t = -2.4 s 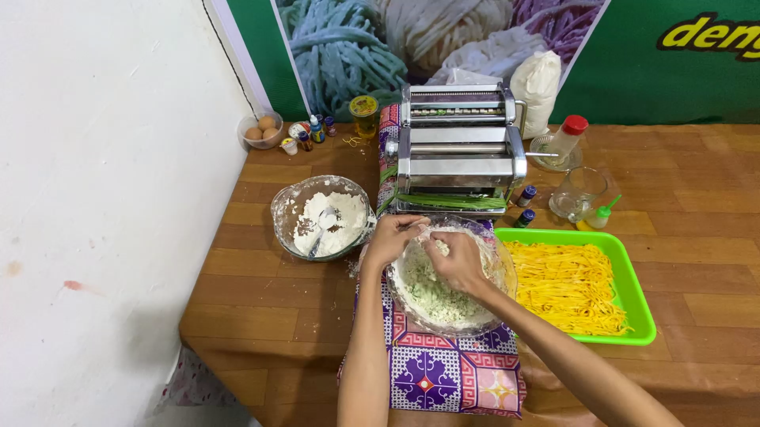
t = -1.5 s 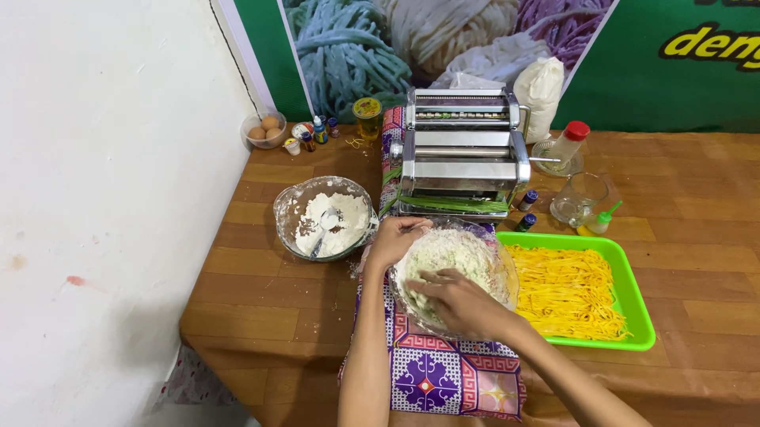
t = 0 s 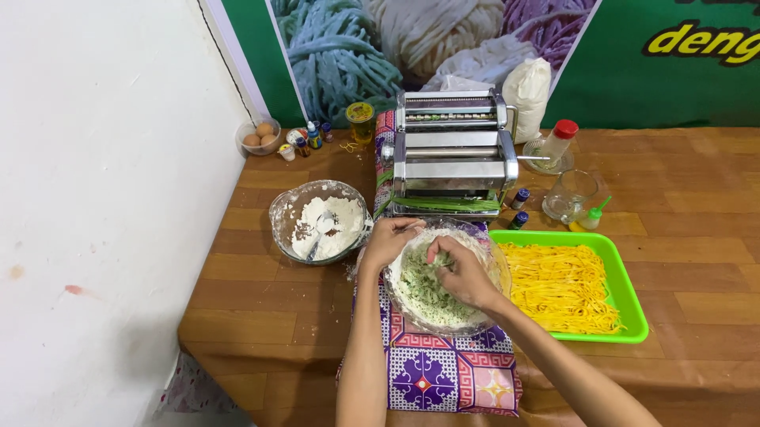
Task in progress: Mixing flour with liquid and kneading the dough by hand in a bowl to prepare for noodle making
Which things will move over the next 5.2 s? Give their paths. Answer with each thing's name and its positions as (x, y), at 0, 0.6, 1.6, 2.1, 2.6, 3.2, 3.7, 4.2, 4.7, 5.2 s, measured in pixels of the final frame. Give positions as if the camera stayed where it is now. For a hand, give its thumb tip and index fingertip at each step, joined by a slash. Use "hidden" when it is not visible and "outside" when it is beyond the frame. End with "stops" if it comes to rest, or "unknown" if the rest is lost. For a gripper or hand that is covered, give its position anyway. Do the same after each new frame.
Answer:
right hand: (436, 271)/(430, 262) (451, 277)/(442, 265) (433, 309)/(424, 300) (451, 259)/(443, 247) (442, 306)/(437, 274) (457, 280)/(459, 282) (477, 251)/(469, 241) (592, 189)/(590, 190) (578, 197)/(572, 206) (566, 187)/(553, 199)

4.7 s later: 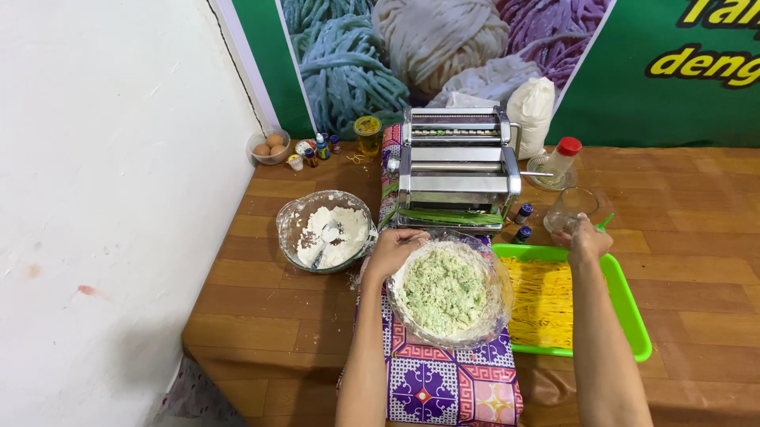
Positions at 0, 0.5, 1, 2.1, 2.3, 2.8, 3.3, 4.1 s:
clear glass mug: (571, 211) (567, 211) (576, 208) (477, 256) (468, 257) (460, 258) stops
right hand: (581, 213)/(575, 223) (569, 204)/(557, 215) (586, 207)/(581, 226) (496, 271)/(511, 286) (488, 277)/(505, 285) (477, 286)/(497, 287) (472, 289)/(492, 293) (470, 290)/(493, 293)

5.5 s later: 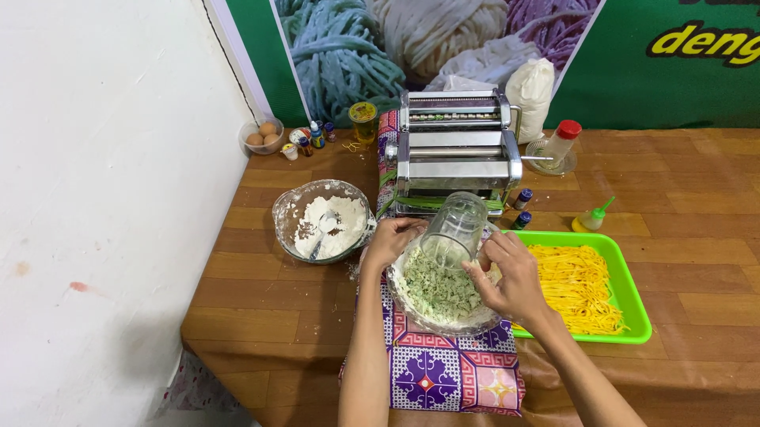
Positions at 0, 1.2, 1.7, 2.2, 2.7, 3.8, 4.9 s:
clear glass mug: (455, 230) (474, 233) (566, 192) (569, 195) (563, 198) stops
right hand: (467, 265)/(489, 269) (507, 240)/(513, 265) (608, 197)/(606, 227) (581, 192)/(574, 206) (575, 198)/(564, 201) (464, 244)/(460, 237) (428, 317)/(417, 264)

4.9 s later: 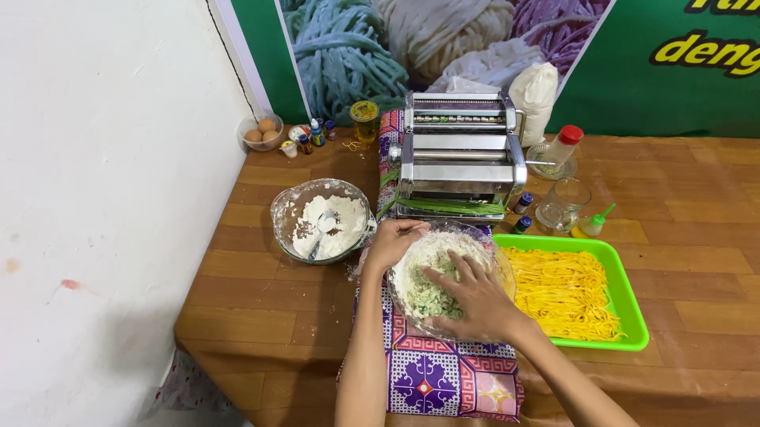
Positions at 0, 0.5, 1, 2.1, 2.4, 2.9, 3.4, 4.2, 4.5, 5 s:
right hand: (428, 321)/(418, 267) (448, 322)/(428, 292) (457, 288)/(437, 265) (419, 316)/(407, 281) (422, 306)/(421, 288) (416, 267)/(428, 265) (436, 273)/(466, 270) (423, 317)/(418, 298) (427, 311)/(424, 284) (411, 269)/(425, 275)

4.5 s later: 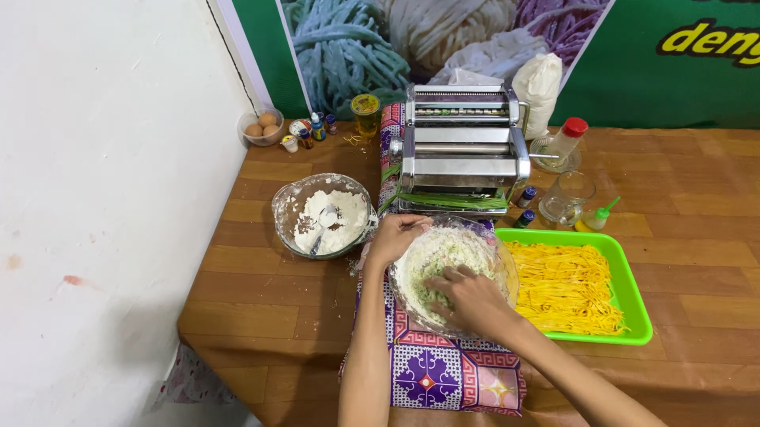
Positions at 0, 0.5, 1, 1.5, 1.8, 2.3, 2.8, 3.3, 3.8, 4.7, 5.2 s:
right hand: (429, 306)/(426, 279) (413, 265)/(427, 270) (428, 291)/(431, 281) (428, 319)/(418, 294) (418, 296)/(421, 283) (413, 258)/(423, 250) (428, 290)/(435, 250) (444, 324)/(437, 274) (467, 285)/(436, 268) (443, 303)/(411, 280) (443, 280)/(431, 263)

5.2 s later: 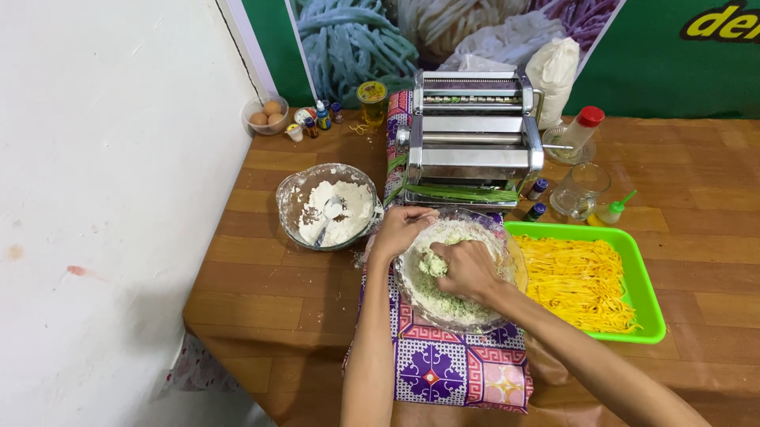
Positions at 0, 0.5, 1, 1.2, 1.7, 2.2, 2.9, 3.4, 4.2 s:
right hand: (450, 274)/(438, 257) (465, 299)/(432, 238) (466, 317)/(463, 257) (476, 308)/(470, 271) (470, 248)/(465, 245) (421, 283)/(419, 251) (425, 254)/(435, 252) (448, 261)/(453, 244) (453, 264)/(438, 247)

